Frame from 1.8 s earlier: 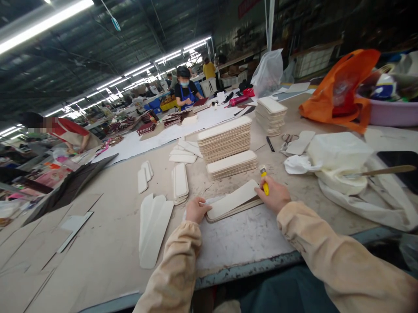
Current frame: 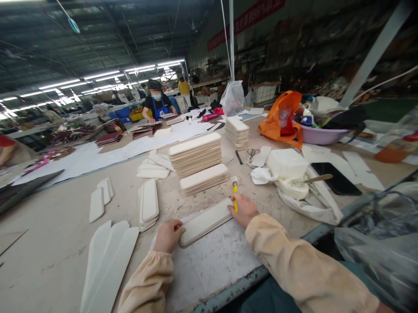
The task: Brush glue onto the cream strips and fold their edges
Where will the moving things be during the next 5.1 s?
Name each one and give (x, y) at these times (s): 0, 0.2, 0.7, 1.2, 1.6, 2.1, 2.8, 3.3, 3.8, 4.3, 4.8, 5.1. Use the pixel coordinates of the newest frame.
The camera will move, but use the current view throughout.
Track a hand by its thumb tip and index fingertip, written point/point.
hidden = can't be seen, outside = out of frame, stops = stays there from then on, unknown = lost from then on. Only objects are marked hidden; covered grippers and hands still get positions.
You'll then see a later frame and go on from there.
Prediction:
yellow-handled glue brush: (235, 197) (235, 197) (239, 193) (249, 186) (265, 186) (264, 184) (262, 182) (259, 186) (251, 189) (249, 189) (250, 189) (252, 187)
cream strip with beige backing: (206, 222) (207, 221) (208, 218) (211, 216) (229, 226) (238, 230) (242, 226) (241, 231) (243, 234) (244, 234) (244, 234) (246, 236)
left hand: (182, 228)/(183, 226) (182, 229)/(182, 227) (185, 226)/(183, 229) (178, 232)/(174, 232) (211, 248)/(205, 246) (235, 261)/(224, 251) (236, 270)/(230, 257) (239, 269)/(234, 254) (237, 226)/(234, 226) (236, 224)/(234, 227) (238, 224)/(235, 227) (241, 226)/(236, 230)
right hand: (231, 207)/(231, 202) (232, 206)/(233, 200) (231, 202)/(236, 197) (243, 191)/(249, 190) (255, 189)/(264, 189) (255, 188)/(263, 188) (251, 189)/(261, 186) (249, 190)/(259, 187) (241, 197)/(250, 192) (239, 195)/(248, 192) (240, 193)/(248, 192) (243, 190)/(251, 191)

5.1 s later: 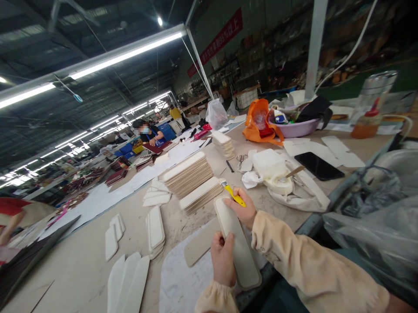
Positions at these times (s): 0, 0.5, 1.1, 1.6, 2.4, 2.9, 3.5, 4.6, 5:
yellow-handled glue brush: (234, 195) (234, 194) (234, 194) (234, 196) (232, 206) (235, 206) (230, 201) (221, 176) (223, 175)
cream strip with beige backing: (238, 242) (238, 242) (237, 243) (236, 241) (212, 237) (215, 234) (209, 231) (198, 192) (199, 192)
left hand: (232, 233)/(231, 237) (232, 232)/(231, 235) (230, 233)/(230, 235) (230, 233)/(229, 233) (197, 237)/(192, 227) (237, 242)/(220, 225) (203, 248)/(193, 233) unknown
right hand: (226, 199)/(235, 198) (227, 200)/(235, 199) (228, 197)/(236, 195) (226, 201)/(234, 199) (229, 213)/(230, 210) (233, 213)/(233, 210) (225, 210)/(231, 207) (215, 178)/(218, 177) (217, 179)/(221, 177)

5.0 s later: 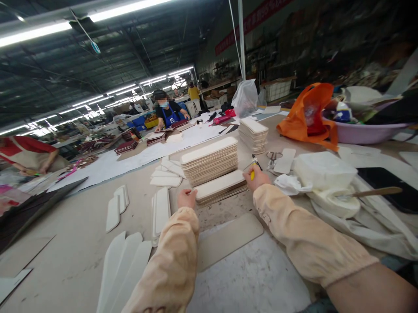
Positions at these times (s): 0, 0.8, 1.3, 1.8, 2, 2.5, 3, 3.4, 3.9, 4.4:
yellow-handled glue brush: (253, 170) (255, 218) (265, 239) (248, 228) (241, 226) (261, 234) (241, 259) (216, 272) (271, 237) outside
beige rounded backing strip: (227, 241) (224, 245) (229, 270) (227, 267) (227, 265) (231, 269) stops
left hand: (195, 190)/(192, 192) (208, 268)/(202, 245) (212, 304)/(198, 262) (212, 299)/(200, 264) (212, 299)/(200, 264) (211, 301)/(198, 269) (198, 310)/(207, 300) (199, 310)/(208, 301) (199, 309)/(208, 304) (204, 311)/(206, 298)
right hand: (245, 174)/(249, 173) (252, 229)/(254, 225) (259, 249)/(261, 245) (248, 240)/(251, 240) (242, 240)/(244, 240) (266, 235)/(264, 238) (242, 252)/(245, 252) (214, 267)/(218, 270) (268, 234)/(270, 236) outside

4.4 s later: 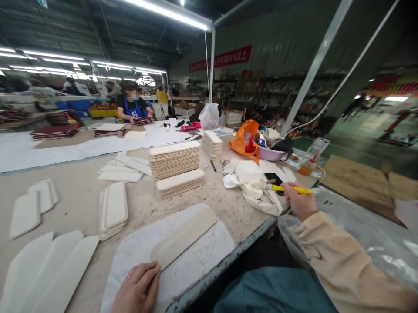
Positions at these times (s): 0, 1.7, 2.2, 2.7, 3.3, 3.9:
yellow-handled glue brush: (286, 189) (273, 183) (274, 190) (239, 210) (174, 248) (203, 225)
left hand: (159, 277)/(161, 268) (159, 274)/(162, 270) (156, 275)/(162, 270) (155, 277)/(162, 272) (156, 275)/(160, 278) (156, 274)/(159, 280)
right hand: (281, 183)/(280, 188) (273, 177)/(271, 183) (275, 183)/(273, 189) unknown

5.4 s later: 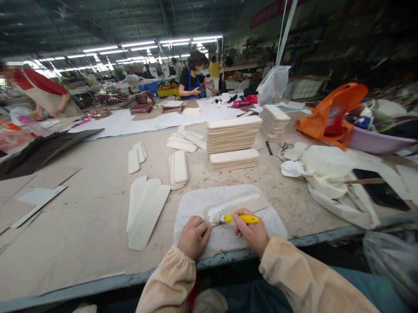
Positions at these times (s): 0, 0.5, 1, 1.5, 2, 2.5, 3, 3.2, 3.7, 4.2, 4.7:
yellow-handled glue brush: (235, 218) (269, 207) (287, 202) (255, 211) (279, 205) (282, 205) (271, 208) (288, 201) (294, 200) (289, 177) (287, 180)
left hand: (209, 226)/(210, 232) (210, 226)/(210, 232) (210, 226)/(211, 231) (210, 226)/(210, 232) (210, 226)/(210, 232) (210, 225)/(209, 232) (210, 226)/(210, 232) (210, 226)/(209, 232) (210, 226)/(210, 231) (211, 226)/(208, 201) (211, 223)/(212, 202)
right hand: (234, 215)/(233, 219) (267, 202)/(266, 207) (285, 197)/(284, 202) (255, 207)/(252, 211) (277, 200)/(275, 204) (279, 200)/(277, 205) (270, 204)/(268, 209) (285, 197)/(282, 201) (292, 196)/(288, 199) (288, 175)/(282, 175) (287, 182)/(279, 180)

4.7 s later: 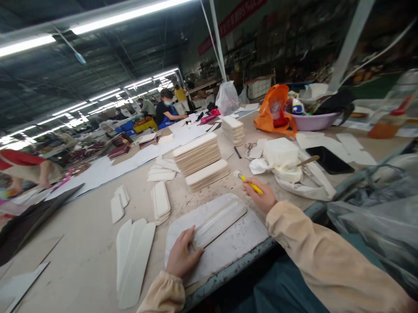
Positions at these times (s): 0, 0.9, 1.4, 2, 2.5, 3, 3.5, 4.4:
yellow-handled glue brush: (249, 183) (252, 186) (243, 190) (246, 190) (241, 195) stops
cream rounded strip: (137, 263) (136, 258) (191, 240) (219, 218) (218, 221) stops
left hand: (201, 247)/(197, 225) (138, 265)/(140, 275) (179, 246)/(183, 251) (200, 231)/(197, 224) (199, 233)/(193, 230) (197, 234)/(193, 232) (197, 233)/(195, 232) (196, 233)/(195, 229)
right hand: (247, 185)/(245, 184) (246, 191)/(244, 186) (239, 198)/(240, 195) (237, 196)/(245, 194) (235, 202)/(240, 199) (236, 203)/(239, 200) stops

